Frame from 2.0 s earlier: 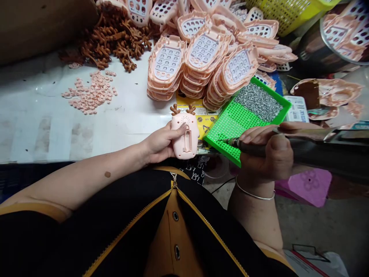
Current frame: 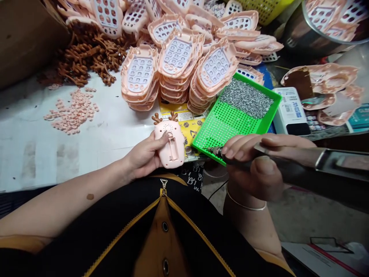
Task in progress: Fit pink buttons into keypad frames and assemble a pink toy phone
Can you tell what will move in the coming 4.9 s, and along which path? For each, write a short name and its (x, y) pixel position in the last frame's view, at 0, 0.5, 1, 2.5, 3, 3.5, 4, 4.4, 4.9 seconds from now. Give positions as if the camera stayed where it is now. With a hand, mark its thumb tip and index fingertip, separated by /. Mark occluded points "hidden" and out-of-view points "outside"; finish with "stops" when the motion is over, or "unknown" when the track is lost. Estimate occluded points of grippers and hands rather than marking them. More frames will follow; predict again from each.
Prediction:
pink toy phone with antlers: (170, 142) (170, 142) (170, 142) (127, 166) (37, 190) hidden hidden hidden hidden
electric screwdriver: (306, 168) (269, 192) (223, 222) (266, 227) hidden hidden hidden hidden hidden
left hand: (171, 134)/(173, 127) (170, 132)/(172, 127) (172, 132)/(170, 130) (117, 174)/(142, 155) outside/(45, 178) outside outside unknown

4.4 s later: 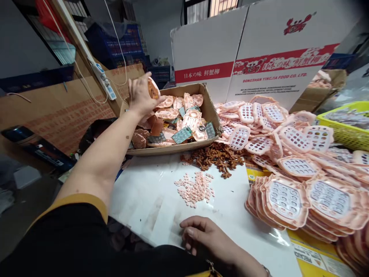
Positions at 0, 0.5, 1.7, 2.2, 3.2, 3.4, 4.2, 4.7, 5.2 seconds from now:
pink phone back shell: (153, 88) (158, 130) (184, 209) (182, 213) (161, 236) (151, 241) (153, 234) (154, 248) (161, 268)
green circuit board: hidden hidden (207, 251) (202, 254) (180, 229) (180, 229) (183, 226) (181, 242) outside
small round black speaker: hidden hidden (204, 231) (215, 239) (185, 212) (185, 212) (195, 224) (194, 264) outside
left hand: (166, 99)/(151, 74) (154, 136)/(150, 109) (167, 233)/(199, 197) (178, 254)/(193, 204) (160, 229)/(168, 222) (150, 216)/(166, 226) (144, 226)/(168, 217) (140, 261)/(181, 219) outside/(185, 240)
right hand: (186, 230)/(181, 228) (194, 220)/(196, 197) (212, 226)/(189, 233) (220, 263)/(208, 226) outside/(149, 276) (193, 218)/(183, 207) (194, 237)/(193, 223) outside/(191, 260) outside

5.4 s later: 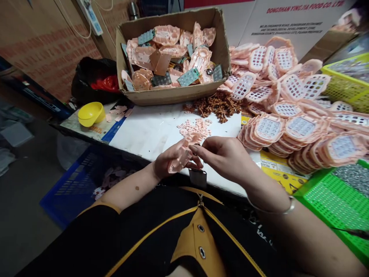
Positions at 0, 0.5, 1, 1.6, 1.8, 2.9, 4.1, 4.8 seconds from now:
pink phone back shell: (182, 155) (183, 154) (190, 153) (193, 153) (193, 154) (194, 160) (187, 168) (190, 169)
green circuit board: (198, 178) (196, 177) hidden hidden hidden hidden (209, 142) (208, 144)
small round black speaker: (195, 147) (193, 147) (200, 139) (201, 140) (202, 140) (199, 144) (191, 153) (191, 153)
left hand: (180, 152)/(199, 143) (182, 142)/(194, 147) (190, 144)/(199, 141) (191, 144)/(200, 139) (195, 147)/(203, 141) (202, 158)/(205, 142) (191, 148)/(198, 152) (198, 161)/(198, 157)
right hand: (191, 146)/(204, 158) (198, 149)/(192, 146) (205, 142)/(201, 139) (205, 143)/(202, 140) (203, 143)/(201, 139) (202, 146)/(199, 144) (212, 148)/(209, 138) (210, 151)/(206, 137)

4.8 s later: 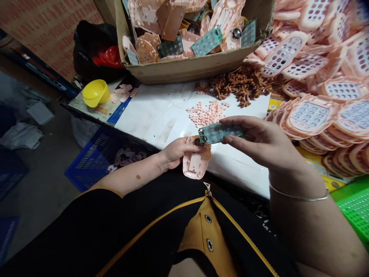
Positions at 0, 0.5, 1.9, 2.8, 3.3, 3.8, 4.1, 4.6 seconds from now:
green circuit board: (221, 133) (223, 138) (201, 154) (199, 154) (200, 154) (200, 154) (200, 153) (201, 155)
left hand: (206, 152)/(207, 147) (206, 152)/(207, 148) (201, 147)/(208, 140) (202, 144)/(207, 139) (202, 146)/(208, 140) (201, 147)/(207, 139) (194, 145)/(203, 140) (210, 147)/(215, 142)
right hand: (223, 142)/(219, 124) (226, 139)/(223, 136) (207, 166)/(200, 158) (206, 167)/(199, 160) (205, 167)/(197, 158) (205, 166)/(198, 157) (200, 167)/(194, 156) (198, 168)/(206, 142)

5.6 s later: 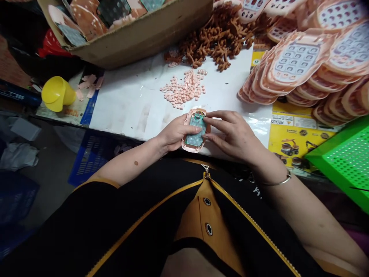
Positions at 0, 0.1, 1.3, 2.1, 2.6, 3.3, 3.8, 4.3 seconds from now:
pink phone back shell: (195, 131) (195, 130) (290, 149) (295, 146) (293, 146) (287, 147) stops
green circuit board: (195, 130) (196, 129) (290, 150) (295, 146) (293, 146) (288, 148) stops
left hand: (205, 131)/(205, 116) (205, 131)/(204, 115) (311, 159)/(314, 147) (317, 152)/(309, 141) (315, 153)/(308, 141) (306, 153)/(308, 141) (302, 154)/(309, 142) (302, 154)/(311, 142)

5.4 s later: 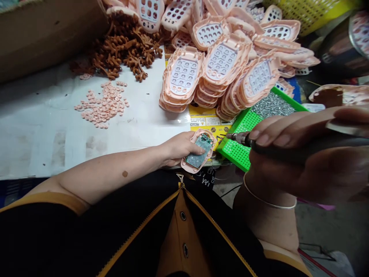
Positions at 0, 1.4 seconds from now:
electric screwdriver: (314, 148) (312, 209)
right hand: (337, 151)/(284, 150) (333, 233)/(279, 190)

